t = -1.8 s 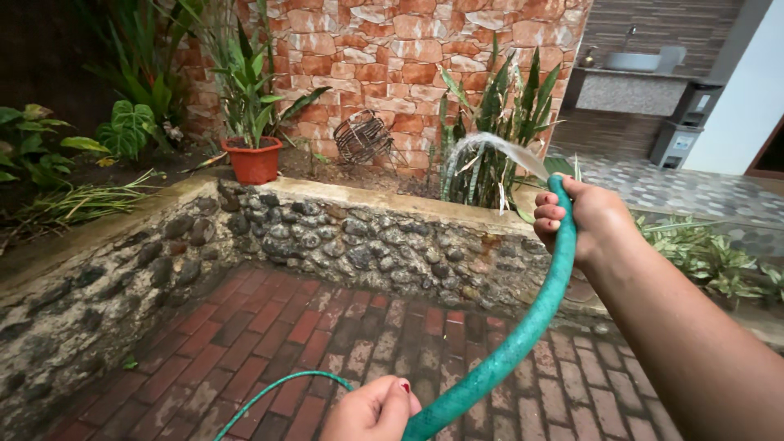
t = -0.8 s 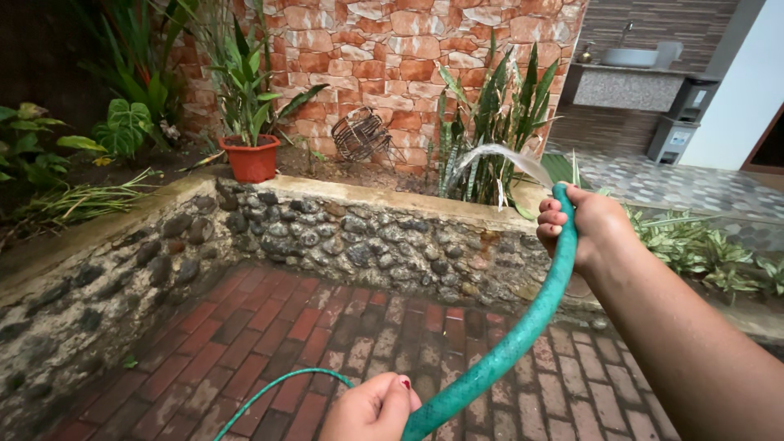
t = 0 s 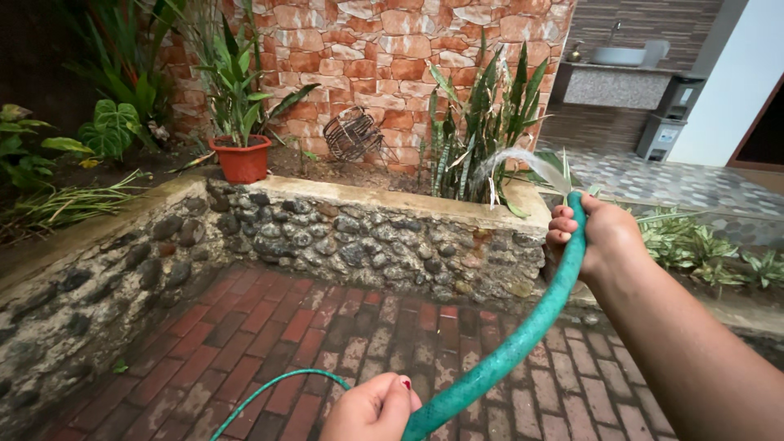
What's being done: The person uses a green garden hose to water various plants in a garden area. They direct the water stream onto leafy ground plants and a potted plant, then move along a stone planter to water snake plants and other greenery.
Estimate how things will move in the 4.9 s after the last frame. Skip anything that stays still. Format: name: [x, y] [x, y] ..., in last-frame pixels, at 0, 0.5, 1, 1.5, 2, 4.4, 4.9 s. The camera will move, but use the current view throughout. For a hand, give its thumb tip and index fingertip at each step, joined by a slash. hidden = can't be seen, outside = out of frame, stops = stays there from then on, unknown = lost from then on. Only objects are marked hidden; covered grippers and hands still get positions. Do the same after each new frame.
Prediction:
green garden hose: [524, 339] [527, 340] [529, 340] [536, 353] [601, 367] outside outside
left hand: [405, 384]/[413, 414] [404, 386]/[412, 414] [406, 387]/[414, 416] [417, 387]/[424, 414] [483, 387]/[487, 409] outside outside
right hand: [587, 195]/[573, 207] [591, 199]/[579, 208] [597, 199]/[582, 207] [620, 226]/[608, 225] [664, 259]/[652, 264] outside outside

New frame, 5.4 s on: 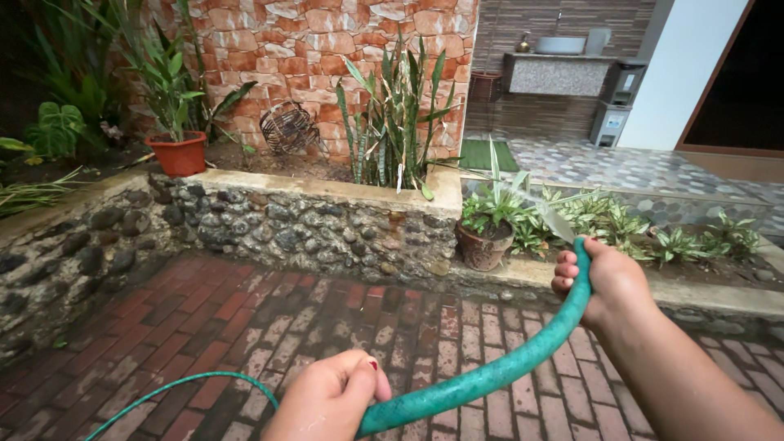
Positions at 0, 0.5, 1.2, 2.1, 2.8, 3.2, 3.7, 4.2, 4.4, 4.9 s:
green garden hose: [516, 364] [517, 363] [517, 372] [511, 367] [504, 372] [506, 376] [510, 371] [508, 370] [509, 378] [528, 380]
left hand: [370, 368]/[379, 396] [372, 369]/[379, 401] [375, 371]/[380, 407] [372, 376]/[377, 409] [367, 380]/[372, 416] [369, 383]/[373, 418] [374, 379]/[378, 416] [374, 376]/[378, 414] [376, 381]/[380, 418] [392, 382]/[394, 417]
right hand: [589, 239]/[582, 246] [594, 224]/[585, 233] [591, 250]/[584, 256] [577, 239]/[568, 245] [565, 239]/[556, 247] [566, 245]/[558, 252] [572, 238]/[564, 244] [571, 239]/[563, 246] [568, 249]/[560, 257] [599, 256]/[592, 262]

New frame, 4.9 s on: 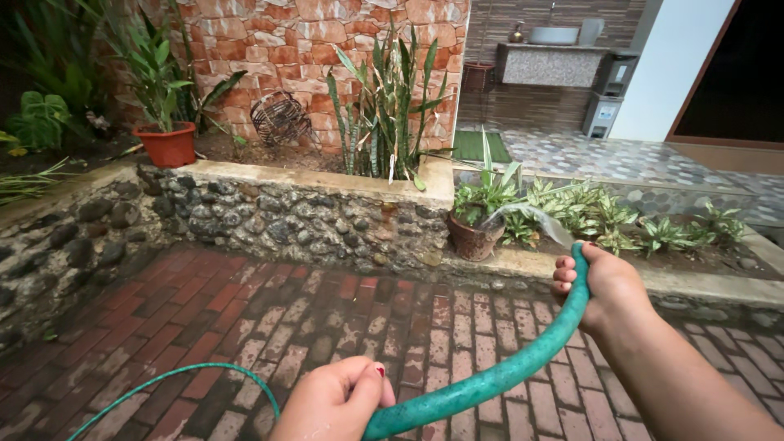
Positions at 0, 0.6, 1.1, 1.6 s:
green garden hose: [514, 369] [518, 371] [526, 371] [533, 368]
left hand: [379, 372]/[381, 406] [381, 375]/[385, 409] [384, 382]/[389, 415] [398, 377]/[402, 408]
right hand: [586, 246]/[580, 252] [582, 236]/[574, 242] [591, 216]/[584, 219] [593, 212]/[587, 216]

